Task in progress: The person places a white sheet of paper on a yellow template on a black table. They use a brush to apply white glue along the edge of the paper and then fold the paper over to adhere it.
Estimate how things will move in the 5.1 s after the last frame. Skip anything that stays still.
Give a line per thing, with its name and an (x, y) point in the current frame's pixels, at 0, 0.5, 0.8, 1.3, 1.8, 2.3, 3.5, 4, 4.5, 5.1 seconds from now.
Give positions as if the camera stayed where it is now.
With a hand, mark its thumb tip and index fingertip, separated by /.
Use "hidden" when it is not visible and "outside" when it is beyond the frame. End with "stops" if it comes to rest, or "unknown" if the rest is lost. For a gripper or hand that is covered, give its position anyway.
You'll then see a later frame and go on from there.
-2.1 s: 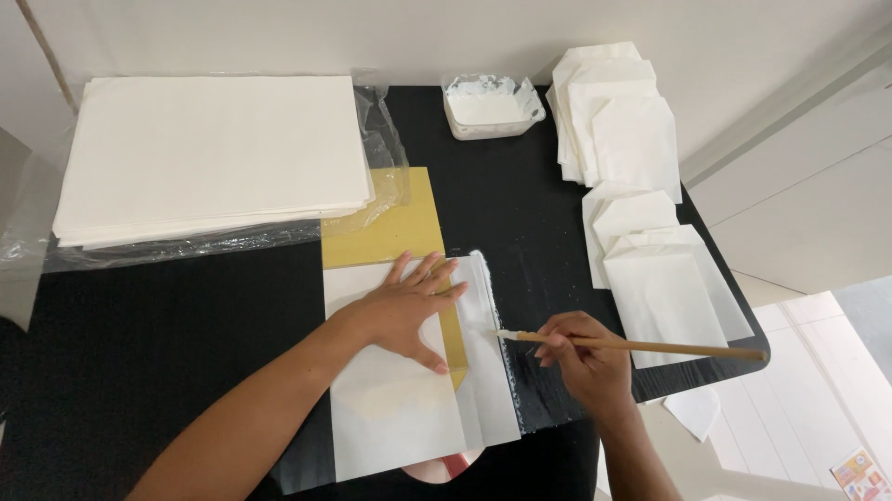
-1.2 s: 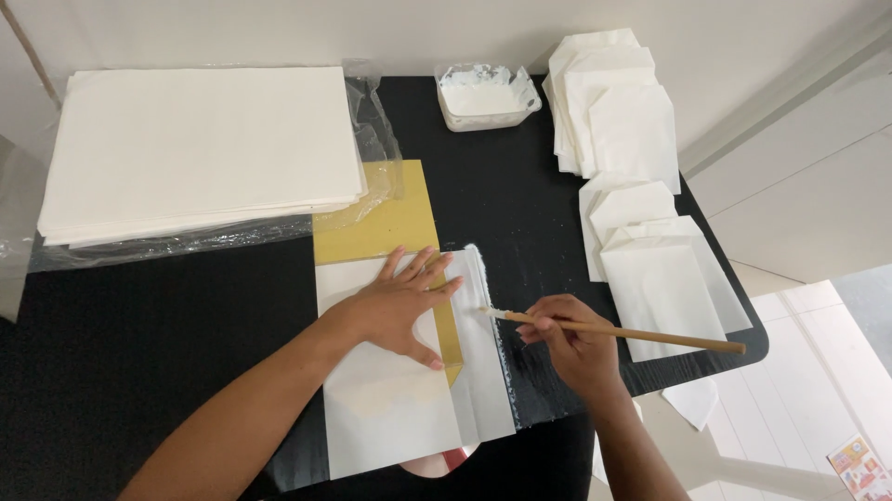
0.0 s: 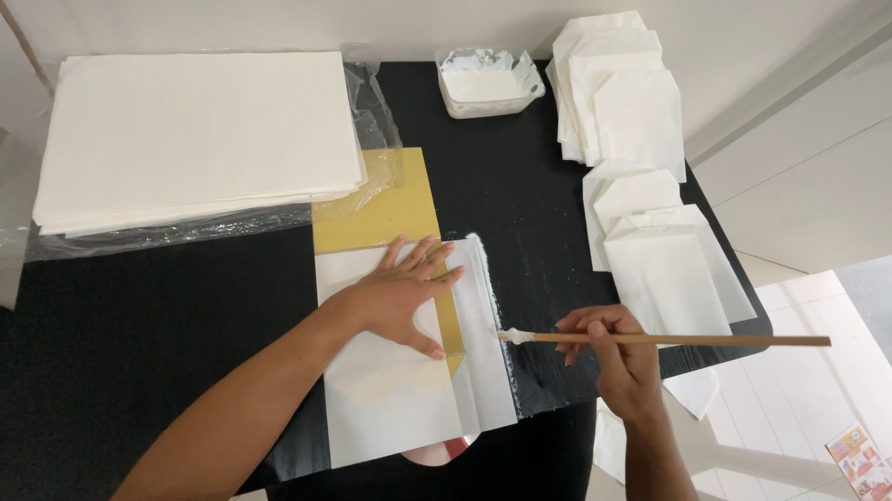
wooden-handled glue brush: (665, 340) (643, 399) (610, 439) (645, 436) (671, 398) (628, 367) (634, 388) (696, 413) (659, 440) (654, 426)
right hand: (592, 324)/(578, 329) (574, 363)/(552, 364) (563, 400)/(539, 398) (579, 384)/(557, 381) (580, 374)/(571, 397) (556, 368)/(548, 396) (557, 387)/(549, 414) (603, 399)/(579, 391) (555, 414)/(549, 409) (550, 408)/(544, 403)

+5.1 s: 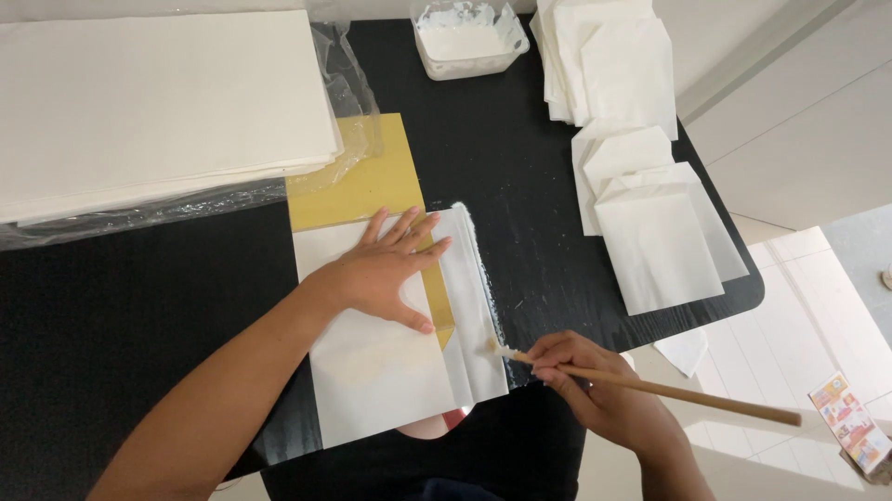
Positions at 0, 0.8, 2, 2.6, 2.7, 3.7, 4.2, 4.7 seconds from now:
wooden-handled glue brush: (647, 387) (645, 368) (597, 236) (572, 188) (566, 186) (591, 245) (564, 272) (603, 261)
right hand: (542, 375)/(536, 370) (546, 376)/(543, 378) (518, 271)/(515, 272) (494, 205)/(497, 208) (491, 200)/(496, 202) (509, 268)/(518, 273) (507, 326)/(518, 332) (534, 311)/(533, 322)

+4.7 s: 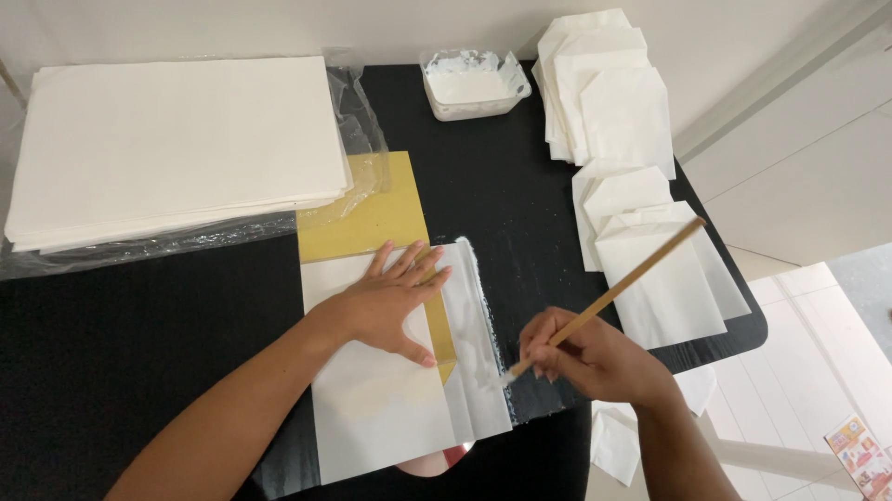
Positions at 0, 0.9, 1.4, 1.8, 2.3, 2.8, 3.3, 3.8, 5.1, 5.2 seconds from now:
wooden-handled glue brush: (602, 302) (613, 335) (587, 343) (586, 275) (568, 214) (579, 228) (580, 246) (600, 254) (593, 302) (621, 304)
right hand: (534, 351)/(533, 361) (532, 359)/(527, 363) (537, 396)/(538, 408) (519, 318)/(522, 324) (500, 248)/(503, 253) (502, 229)/(504, 232) (507, 273)/(512, 280) (519, 274)/(520, 279) (533, 347)/(535, 353) (544, 340)/(541, 344)

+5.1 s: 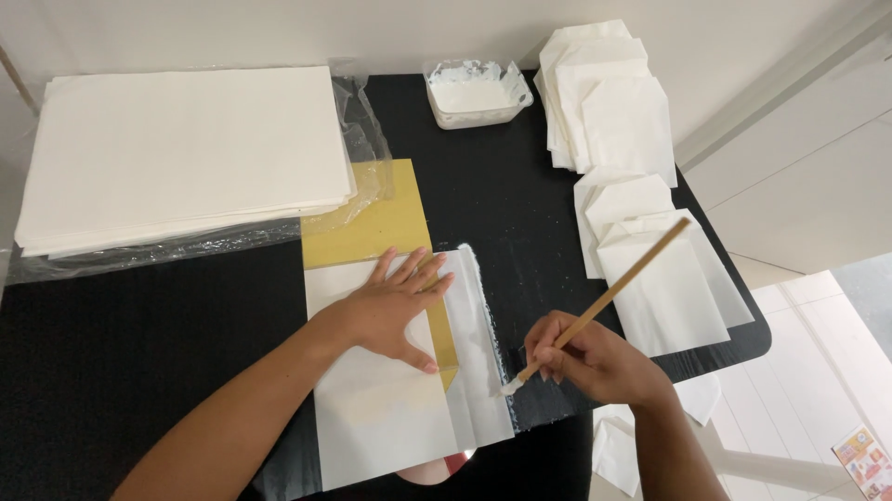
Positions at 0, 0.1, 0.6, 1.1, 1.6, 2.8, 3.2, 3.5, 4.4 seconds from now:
wooden-handled glue brush: (595, 308) (623, 310) (636, 332) (630, 337) (623, 347) (616, 375) (608, 297) (586, 241) (581, 235)
left hand: (438, 376)/(454, 282) (438, 375)/(454, 281) (438, 372)/(456, 278) (437, 380)/(456, 278) (434, 393)/(456, 279) (433, 391)/(456, 279) (438, 401)/(456, 283) stops
right hand: (536, 352)/(537, 358) (547, 345)/(544, 349) (555, 359)/(554, 371) (553, 364)/(549, 372) (556, 387)/(558, 397) (555, 415)/(556, 427) (534, 332)/(535, 336) (519, 270)/(521, 275) (509, 243)/(510, 247)

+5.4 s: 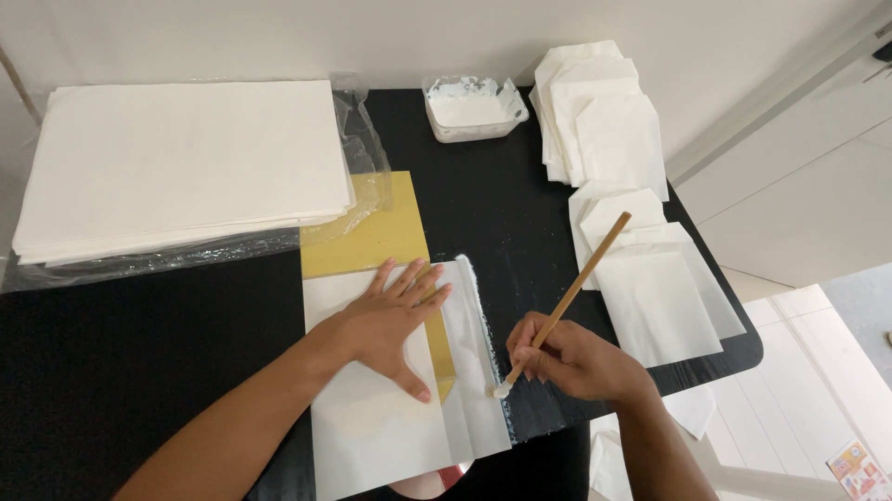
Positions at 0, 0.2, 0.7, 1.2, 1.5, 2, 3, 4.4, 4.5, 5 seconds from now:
wooden-handled glue brush: (563, 305) (554, 317) (564, 320) (566, 147) (529, 135) stops
white sheet of paper: (401, 379) (401, 378) (402, 378) (404, 370) (401, 355) (403, 355) (407, 371) (392, 374) stops
left hand: (434, 407)/(452, 291) (433, 406)/(453, 291) (432, 401)/(454, 287) (429, 397)/(454, 290) (430, 392)/(456, 290) (430, 393)/(456, 289) (412, 372)/(374, 292) (407, 381)/(374, 293) (408, 381)/(377, 293) (427, 422)/(398, 305)
right hand: (513, 354)/(518, 360) (511, 366)/(518, 374) (532, 367)/(534, 376) (541, 130)/(534, 130) (513, 121)/(509, 118) (492, 133)/(513, 128) (436, 286)/(448, 234) (520, 293)/(466, 277) stops

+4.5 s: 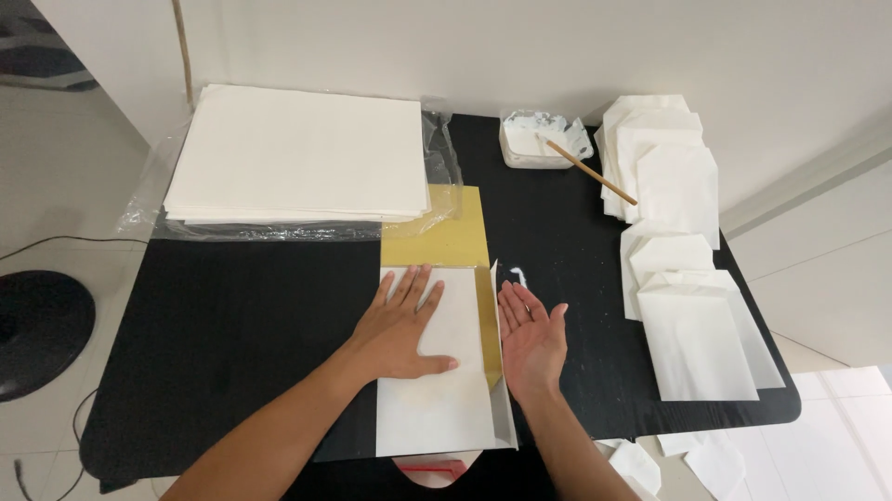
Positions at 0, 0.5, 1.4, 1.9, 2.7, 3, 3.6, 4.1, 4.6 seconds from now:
left hand: (460, 366)/(440, 287) (474, 402)/(458, 299) (477, 390)/(477, 312) (475, 381)/(475, 309) outside/(491, 444) outside/(502, 481) (449, 472)/(442, 409) (440, 489)/(431, 433) (408, 382)/(408, 357)
right hand: (569, 307)/(516, 285) (567, 308)/(518, 286) (503, 333)/(497, 286) (508, 473)/(497, 397) (483, 344)/(463, 309) (475, 310)/(463, 272) (489, 429)/(471, 382) (505, 483)/(482, 432) (492, 399)/(481, 366)

